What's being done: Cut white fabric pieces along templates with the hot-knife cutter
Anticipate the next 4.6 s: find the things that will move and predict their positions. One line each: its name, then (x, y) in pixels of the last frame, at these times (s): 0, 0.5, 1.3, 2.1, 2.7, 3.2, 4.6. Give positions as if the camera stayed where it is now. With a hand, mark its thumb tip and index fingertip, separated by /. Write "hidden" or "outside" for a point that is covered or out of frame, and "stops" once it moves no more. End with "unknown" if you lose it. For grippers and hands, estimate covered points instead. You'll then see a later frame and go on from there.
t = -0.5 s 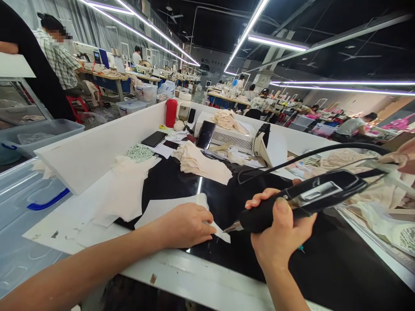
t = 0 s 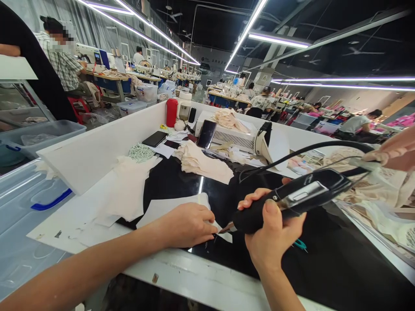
black hot-knife cutter: (292, 199) (300, 205) (302, 192) (285, 186) (272, 176) (269, 176) (269, 187)
white fabric piece: (171, 208) (171, 208) (200, 218) (194, 233) (190, 236) stops
left hand: (213, 238)/(214, 233) (213, 236)/(211, 234) (203, 214)/(204, 216) (212, 231)/(222, 210) (208, 232)/(212, 217) (207, 232)/(210, 218) (207, 235)/(214, 218)
right hand: (262, 195)/(284, 183) (272, 199)/(298, 186) (278, 186)/(291, 190) (265, 183)/(276, 181) (251, 176)/(262, 170) (248, 177)/(260, 170) (247, 188)/(256, 186)

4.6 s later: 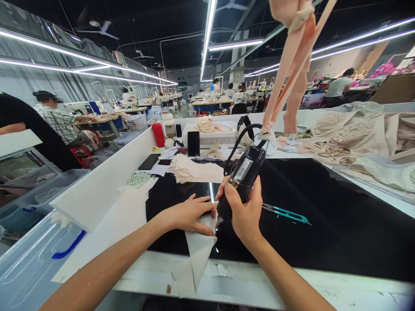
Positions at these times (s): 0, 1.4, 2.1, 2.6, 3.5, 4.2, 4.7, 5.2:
black hot-knife cutter: (243, 176) (245, 175) (259, 184) (257, 182) (224, 163) (227, 167) (229, 167) (236, 168)
white fabric piece: (198, 245) (183, 245) (190, 247) (193, 251) (193, 251) (195, 251) (192, 253) (194, 257)
left hand: (214, 238)/(217, 220) (195, 210)/(203, 210) (193, 219)/(203, 216) (195, 221)/(204, 219) (197, 222)/(205, 220) (195, 223)/(204, 221) (194, 223)/(204, 221) (205, 230)/(207, 232)
right hand: (224, 183)/(234, 178) (225, 182)/(238, 178) (235, 188)/(252, 172) (235, 182)/(253, 165) (208, 168)/(220, 158) (211, 170)/(224, 162) (212, 171)/(225, 163) (218, 173)/(231, 164)

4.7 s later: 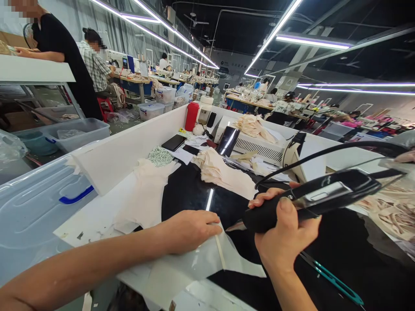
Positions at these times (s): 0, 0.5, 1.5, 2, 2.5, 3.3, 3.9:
black hot-knife cutter: (311, 200) (330, 209) (342, 225) (392, 243) outside (411, 267) (370, 244)
white fabric piece: (198, 261) (200, 268) (199, 267) (203, 267) (206, 236) (200, 233) (199, 232)
left hand: (208, 230)/(219, 232) (221, 245)/(221, 247) (221, 246)/(225, 248) (223, 247)/(228, 248) (235, 265)/(237, 265) (229, 276)/(233, 266) (231, 278)/(236, 266)
right hand: (280, 194)/(295, 188) (293, 203)/(307, 195) (297, 214)/(311, 204) (332, 225)/(347, 216) (339, 247)/(360, 236) (339, 243)/(359, 232) (315, 226)/(329, 217)

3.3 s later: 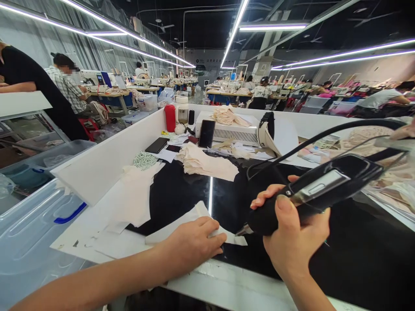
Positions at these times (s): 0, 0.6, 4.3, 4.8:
black hot-knife cutter: (310, 194) (278, 183) hidden hidden
white fabric piece: (189, 220) (188, 220) (206, 272) (207, 285)
left hand: (219, 251)/(221, 241) (221, 251)/(223, 240) (231, 245)/(217, 236) (240, 261)/(219, 247)
right hand: (275, 192)/(292, 181) (258, 185)/(273, 176) unknown

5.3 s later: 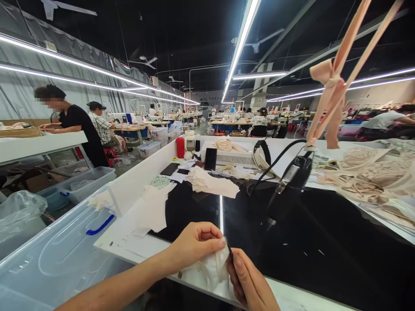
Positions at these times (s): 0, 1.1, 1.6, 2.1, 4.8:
white fabric piece: (211, 266) (207, 277) (208, 268) (217, 262) (150, 216)
teal thread snips: (233, 263) hidden (286, 246) (286, 246) hidden
left hand: (232, 245)/(222, 246) (232, 252)/(221, 253) (225, 233)/(216, 239) (221, 267)/(219, 257) (169, 191)/(167, 187)

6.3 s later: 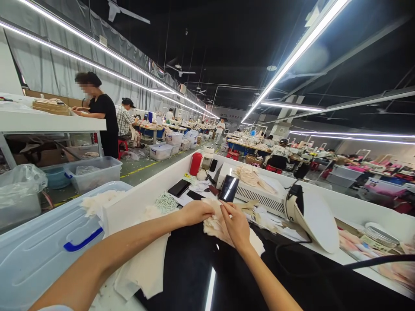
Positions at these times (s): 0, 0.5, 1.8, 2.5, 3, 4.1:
cream fabric piece: hidden hidden (214, 217) (217, 213) (236, 212) (222, 220)
left hand: (211, 216)/(215, 218) (212, 214)/(214, 217) (207, 206)/(212, 207) (212, 201)/(216, 201) (226, 190)/(225, 187) (216, 198)/(224, 200)
right hand: (223, 205)/(217, 201) (217, 208)/(211, 205) (213, 207)/(214, 207) (222, 211)/(221, 213) (243, 207)/(243, 208) (239, 223)/(231, 212)

